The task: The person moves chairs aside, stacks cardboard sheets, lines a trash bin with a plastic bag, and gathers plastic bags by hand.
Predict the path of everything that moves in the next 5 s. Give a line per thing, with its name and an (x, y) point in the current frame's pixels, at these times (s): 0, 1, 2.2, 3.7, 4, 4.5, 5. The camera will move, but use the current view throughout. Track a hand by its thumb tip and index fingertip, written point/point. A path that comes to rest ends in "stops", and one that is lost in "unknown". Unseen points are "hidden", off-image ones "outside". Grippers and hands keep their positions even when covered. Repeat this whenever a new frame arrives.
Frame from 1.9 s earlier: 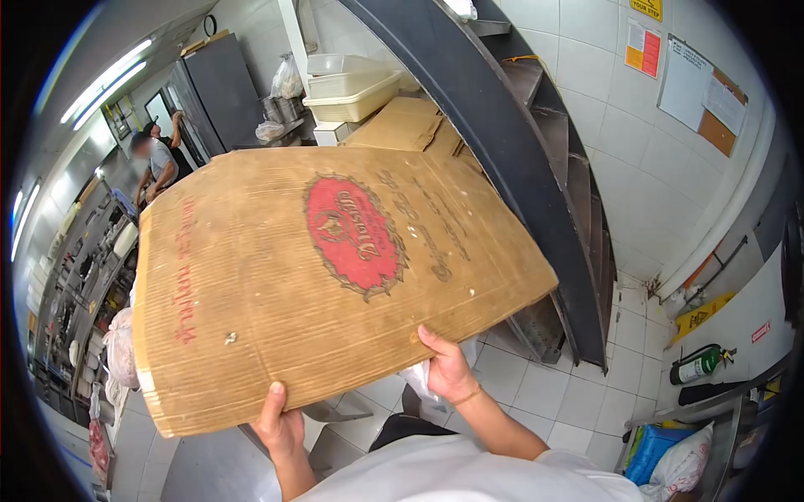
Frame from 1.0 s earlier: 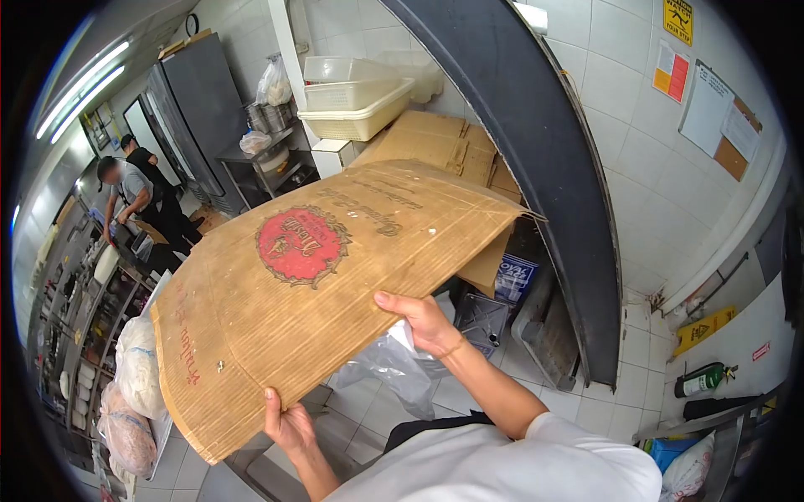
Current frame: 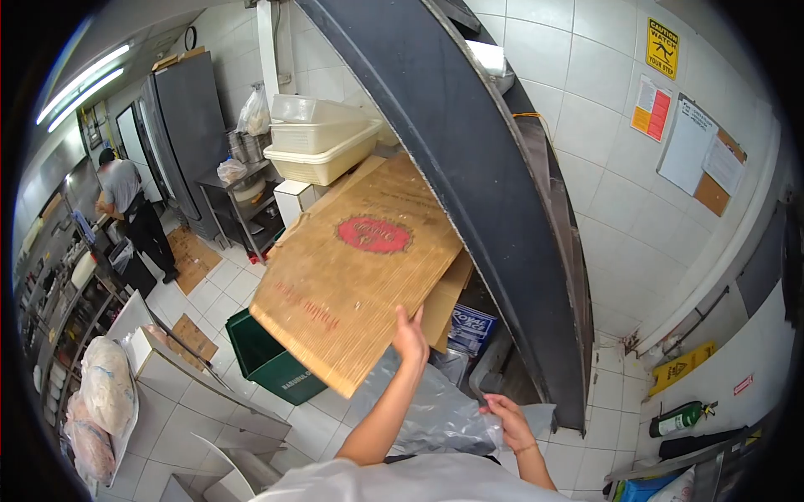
large cardboard sheet with red logo: (367, 251) (379, 227) stops
clear plastic bag: (433, 414) (452, 410) (286, 401) (259, 371) (242, 395) (204, 382) (320, 382)
white roll of plastic bags: (486, 58) (486, 58) (556, 80) (151, 295) (125, 343) (129, 351) (129, 351)
left hand: (399, 303)/(397, 293) (391, 398)/(397, 392) (273, 408)/(272, 399) (252, 404)/(243, 402) (222, 414)/(220, 412) (186, 387)/(191, 381) (267, 381)/(262, 381)
right hand: (490, 401)/(484, 396) (478, 387)/(462, 362) (571, 142)/(578, 128) (165, 312)/(152, 287) (127, 370)/(123, 344) (223, 351)/(203, 325) (368, 382)/(373, 376)

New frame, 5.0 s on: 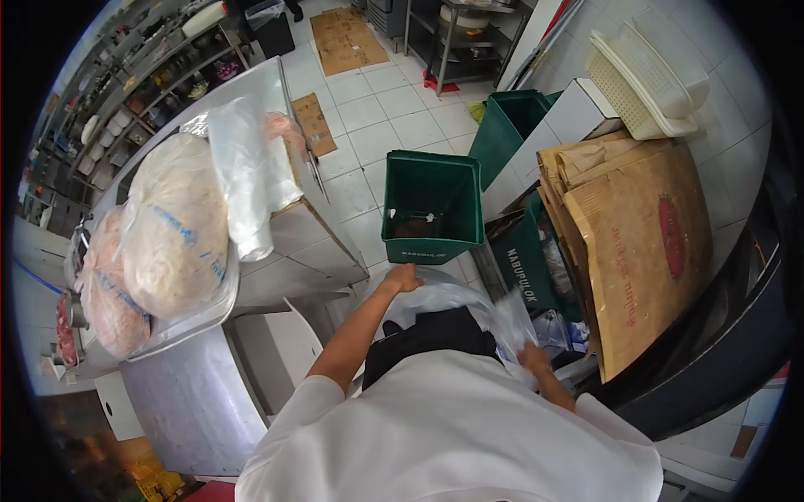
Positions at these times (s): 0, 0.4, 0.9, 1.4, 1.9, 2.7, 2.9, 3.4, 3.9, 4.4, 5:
clear plastic bag: (471, 307) (518, 335) (492, 239) (462, 156) (395, 65) outside outside outside outside outside outside
green bin marked NABUBULOK: (432, 207) (431, 204) (429, 147) (413, 47) outside outside outside outside outside (303, 1) outside
left hand: (423, 280)/(413, 270) (423, 239)/(421, 233) (432, 126)/(429, 127) (405, 9)/(403, 12) outside outside outside outside (260, 14)/(259, 16) (256, 20)/(256, 21) (271, 19)/(272, 20)
right hand: (520, 351)/(526, 346) (529, 383)/(536, 378) (529, 295)/(532, 295) (459, 153)/(457, 154) (405, 54)/(396, 52) outside outside outside outside outside outside

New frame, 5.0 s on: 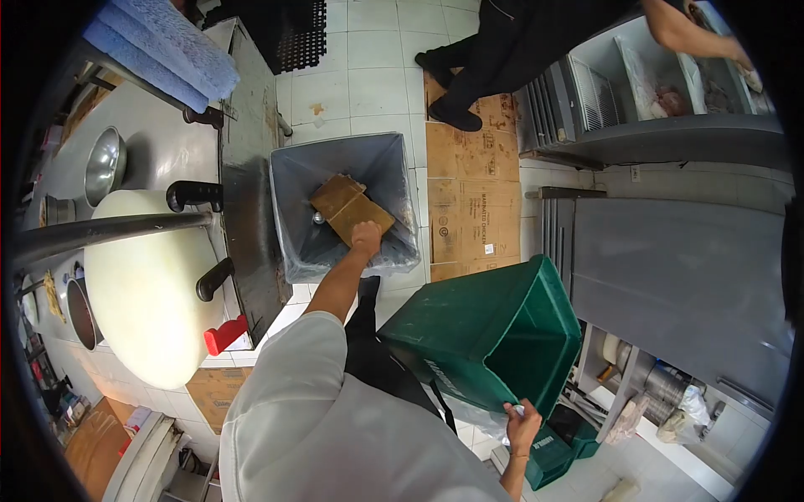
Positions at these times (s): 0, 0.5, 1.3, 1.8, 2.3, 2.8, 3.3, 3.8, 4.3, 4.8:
clear plastic bag: (480, 420) (469, 412) (452, 390) (485, 399) (538, 451) (475, 405) (449, 401) (488, 389) (530, 358) (530, 331)
green bin marked NABUBULOK: (490, 336) (486, 336) (479, 327) (514, 331) (554, 385) (564, 379) (617, 446) (564, 390) (432, 263) (449, 260)
small folded brown cardboard piece: (350, 210) (336, 190) (348, 198) (348, 217) stops
left hand: (375, 235)/(374, 224) (349, 203)/(352, 194) (364, 218)/(362, 218) (501, 293)/(503, 285) (544, 404)/(540, 401) (617, 446)/(612, 440) outside outside/(411, 501) (276, 316)/(301, 315) (261, 339)/(286, 320)
right hand: (507, 403)/(518, 406) (503, 402)/(515, 404) (488, 400)/(497, 400) (511, 393)/(518, 392) (574, 436)/(581, 431) (467, 392)/(459, 387) (505, 394)/(498, 385) (571, 400)/(571, 383) (629, 311)/(619, 295) (670, 312)/(657, 293)

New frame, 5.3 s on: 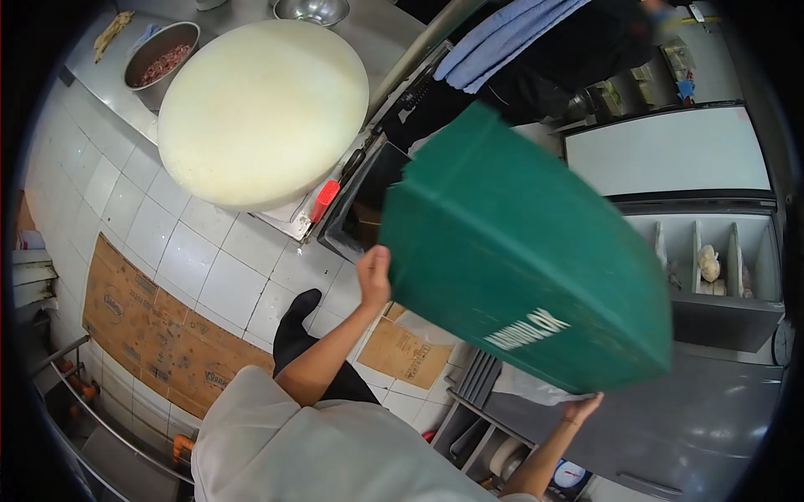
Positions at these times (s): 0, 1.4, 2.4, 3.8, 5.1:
clear plastic bag: (521, 383) (464, 452) (467, 394) (400, 477) (383, 451)
green bin marked NABUBULOK: (521, 257) (572, 370) (505, 294) (480, 403) (396, 425)
dark trash bin with clear liner: (364, 203) (364, 203) (364, 203) (364, 203) (466, 221)
left hand: (382, 245)/(390, 258) (545, 421)/(516, 390) (433, 233)/(423, 237) (547, 450)/(540, 436) (403, 249)/(399, 248)
right hand: (600, 383)/(593, 369) (533, 492)/(534, 480) (568, 405)/(562, 393) outside (421, 462)/(420, 461)

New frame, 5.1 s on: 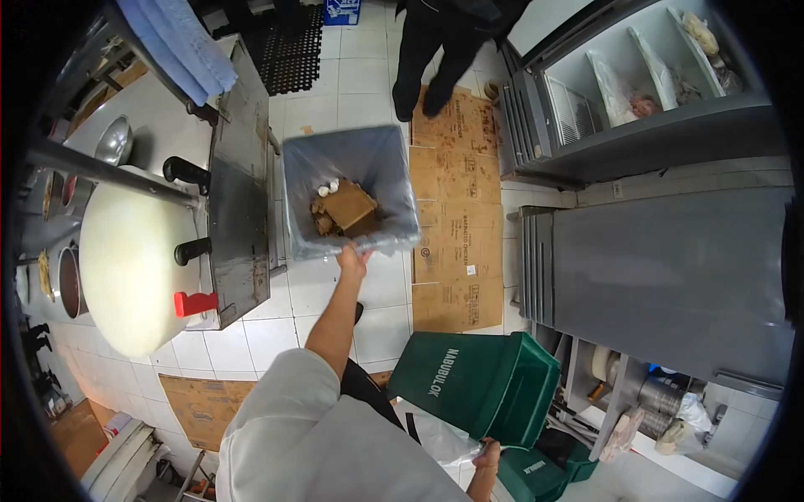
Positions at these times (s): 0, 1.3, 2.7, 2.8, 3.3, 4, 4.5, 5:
clear plastic bag: (442, 439) (444, 488) outside outside outside outside outside outside
green bin marked NABUBULOK: (477, 383) (467, 422) (519, 490) stops
dark trash bin with clear liner: (349, 192) (315, 157) stops
left hand: (351, 238)/(351, 238) (494, 459)/(481, 445) outside outside outside outside outside outside
right hand: (486, 436)/(484, 435) (470, 489)/(468, 484) outside outside outside outside outside outside

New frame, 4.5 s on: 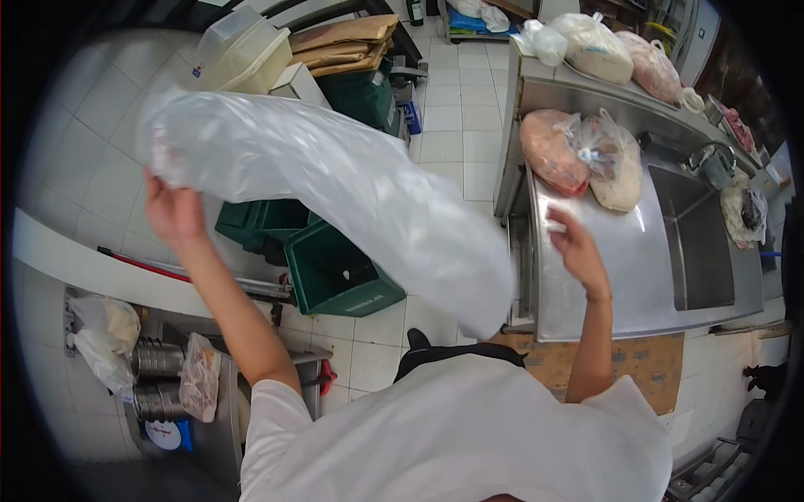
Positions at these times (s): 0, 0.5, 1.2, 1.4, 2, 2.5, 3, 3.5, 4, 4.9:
clear plastic bag: (352, 188) (243, 184) (162, 254) (142, 195) (135, 205) (249, 304) (264, 345) (271, 265) (311, 255) (402, 236)
left hand: (148, 170)/(159, 141) (127, 211)/(132, 195) (90, 298)/(88, 285) (97, 215)/(97, 192) unknown
right hand: (554, 233)/(551, 207) (350, 222)/(345, 206) (300, 248)/(301, 246) (294, 279)/(298, 281) (263, 214)/(257, 227) (271, 216)/(275, 225) (275, 281)/(273, 286) (281, 252)/(282, 256) (314, 251)/(312, 248) (339, 244)/(339, 245)

